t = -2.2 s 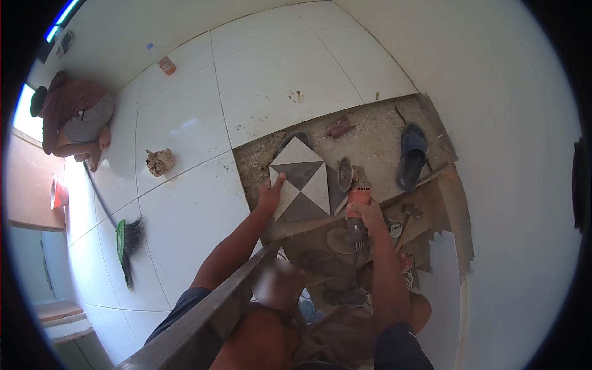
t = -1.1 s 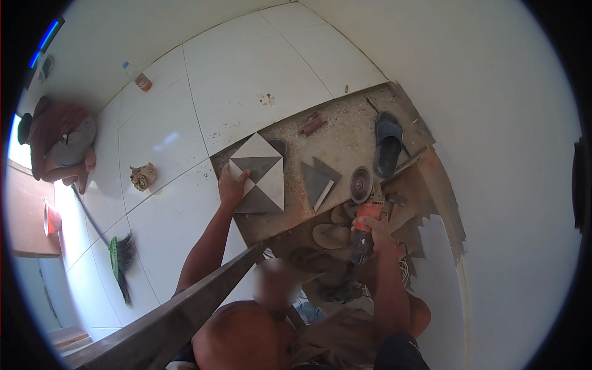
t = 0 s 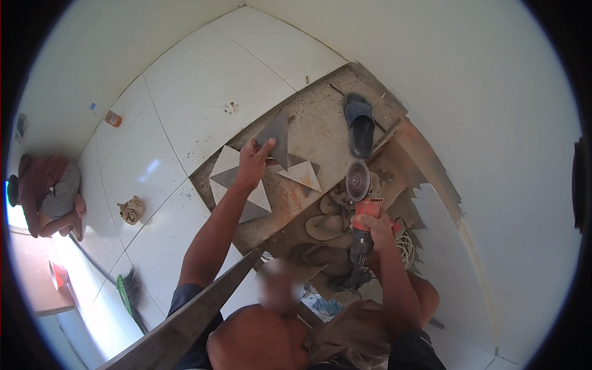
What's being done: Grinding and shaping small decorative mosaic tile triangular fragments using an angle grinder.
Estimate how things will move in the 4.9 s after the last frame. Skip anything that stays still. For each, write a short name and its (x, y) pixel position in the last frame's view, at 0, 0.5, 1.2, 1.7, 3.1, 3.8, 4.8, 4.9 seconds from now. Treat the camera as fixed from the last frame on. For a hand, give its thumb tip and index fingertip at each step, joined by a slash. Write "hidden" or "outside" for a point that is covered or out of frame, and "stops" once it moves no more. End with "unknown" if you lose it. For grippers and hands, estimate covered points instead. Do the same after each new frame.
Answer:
orange angle grinder: (367, 211) (334, 214) (336, 214) (337, 213) (394, 199) (398, 196) (364, 209) (364, 208)
dark grey triangular tile piece: (277, 137) (275, 144) (281, 143) (282, 142) (194, 243) stops
cream triangular tile piece: (302, 175) (302, 175) (302, 175) (302, 175) (302, 175) (320, 168) (325, 149) (326, 151)
left hand: (273, 140)/(271, 142) (272, 148)/(269, 150) (279, 147)/(275, 150) (280, 147)/(277, 149) (319, 231)/(310, 222) (310, 164)/(294, 160) (314, 152)/(302, 149) (316, 155)/(304, 151)
right hand: (359, 218)/(359, 210) (322, 225)/(328, 213) (325, 226)/(331, 214) (325, 225)/(332, 214) (389, 202)/(387, 201) (390, 200)/(389, 198) (353, 223)/(356, 213) (353, 223)/(356, 212)

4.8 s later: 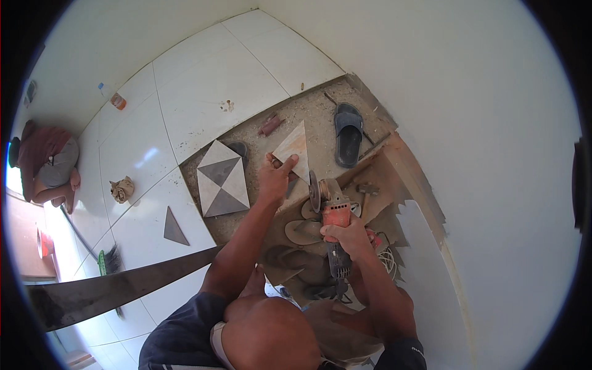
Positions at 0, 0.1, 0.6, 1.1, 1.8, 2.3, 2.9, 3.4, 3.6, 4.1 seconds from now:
orange angle grinder: (337, 216) (337, 216) (336, 219) (337, 220) (340, 217) (343, 213) (349, 205) (354, 200) (358, 197) (366, 197)
cream triangular tile piece: (295, 149) (296, 151) (293, 146) (292, 146) (299, 156) (306, 165) (313, 181) (317, 195) (308, 220) (222, 291)
left hand: (295, 156)/(284, 152) (296, 159)/(286, 155) (293, 153)/(283, 150) (293, 152)/(283, 149) (299, 162)/(289, 157) (305, 171)/(296, 166) (312, 186)/(303, 180) (313, 199)/(305, 192) (304, 225)/(299, 216) (220, 295)/(218, 286)
right hand: (324, 229)/(329, 220) (324, 228)/(329, 219) (324, 232)/(330, 223) (325, 231)/(330, 219) (328, 229)/(332, 220) (334, 223)/(334, 219) (337, 216)/(340, 211) (344, 209)/(345, 207) (350, 204)/(349, 203) (356, 205)/(356, 201)

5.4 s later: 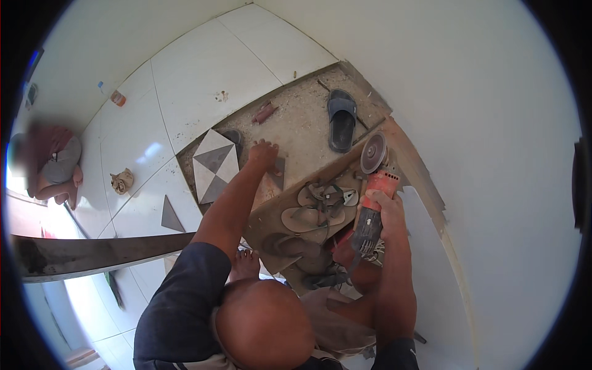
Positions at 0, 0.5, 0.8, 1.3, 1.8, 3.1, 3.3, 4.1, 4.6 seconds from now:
orange angle grinder: (380, 189) (357, 190) (335, 194) (333, 200) (335, 201) (339, 198) (339, 198) (344, 191) (351, 186)
dark grey triangular tile piece: (277, 171) (282, 131) (283, 123) (282, 119) (282, 119) (292, 134) (295, 137) (306, 157) (313, 173)
left hand: (277, 175)/(274, 152) (276, 136)/(276, 137) (280, 130)/(275, 128) (281, 127)/(275, 123) (282, 127)/(277, 125) (293, 141)/(288, 137) (294, 146)/(289, 141) (302, 164)/(297, 158) (306, 179)/(301, 175)
right hand: (372, 193)/(370, 192) (345, 196)/(348, 192) (322, 204)/(328, 196) (320, 211)/(326, 204) (322, 213)/(328, 205) (327, 211)/(331, 199) (327, 210)/(332, 200) (331, 202)/(335, 197) (340, 195)/(342, 193)

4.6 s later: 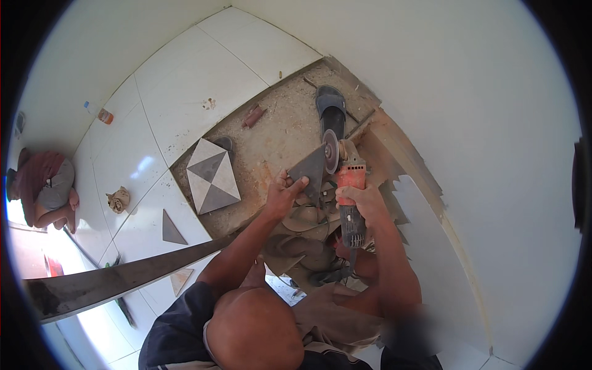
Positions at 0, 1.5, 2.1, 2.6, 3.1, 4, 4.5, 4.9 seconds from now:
orange angle grinder: (351, 180) (358, 174) (353, 168) (348, 175) (318, 200) (315, 199) (321, 198) (325, 193)
large grey and white patterned tile: (211, 179) (211, 180) (196, 167) (228, 177) (238, 176) (245, 173) (253, 179) (255, 182)
left hand: (305, 179)/(299, 175) (213, 190)/(192, 185) (180, 169)/(186, 159) (211, 167)/(213, 168) (223, 169)/(222, 163) (224, 165)/(226, 167) (237, 159)/(240, 162) (243, 163)/(242, 164)
right hand: (340, 191)/(341, 189) (351, 178)/(351, 177) (345, 173)/(345, 172) (341, 182)/(343, 181) (311, 207)/(312, 204) (308, 207)/(310, 202) (314, 206)/(315, 201) (318, 200)/(319, 195)

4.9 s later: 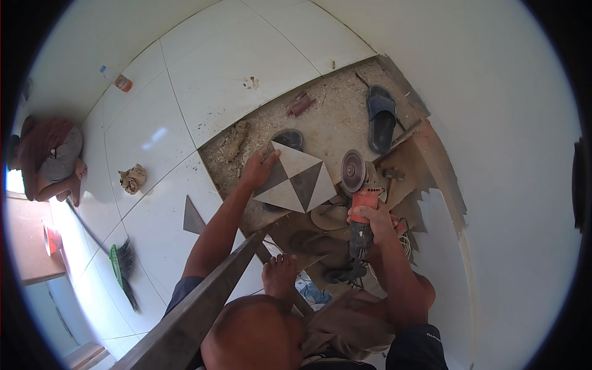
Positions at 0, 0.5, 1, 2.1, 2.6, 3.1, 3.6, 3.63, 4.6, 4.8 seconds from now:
orange angle grinder: (364, 202) (354, 209) (353, 213) (355, 213) (357, 212) (358, 212) (358, 209) (358, 209) (359, 203) (358, 202)
left hand: (279, 154)/(276, 154) (268, 157)/(267, 163) (257, 162)/(243, 160) (282, 179)/(252, 162) (283, 178)/(253, 160) stops
right hand: (357, 208)/(357, 202) (347, 218)/(348, 212) (345, 224)/(347, 218) (348, 225)/(350, 216) (350, 224)/(352, 214) (351, 224)/(352, 215) (352, 221)/(353, 212) (352, 221)/(353, 212) (352, 216)/(353, 209) (352, 214)/(353, 208)

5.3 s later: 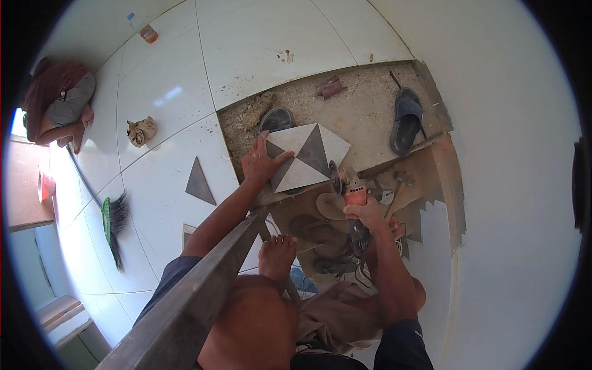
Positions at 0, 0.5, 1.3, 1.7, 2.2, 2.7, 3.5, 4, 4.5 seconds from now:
orange angle grinder: (356, 198) (356, 195) (356, 189) (356, 189) (356, 185) (355, 183) (355, 177) (356, 174) (355, 171)
right hand: (345, 209)/(349, 203) (346, 207)/(349, 200) (347, 199)/(350, 195) (347, 199)/(351, 195) (348, 196)/(351, 193) (347, 194)/(352, 191) (346, 186)/(350, 181) (346, 184)/(350, 178) (345, 180)/(349, 173)

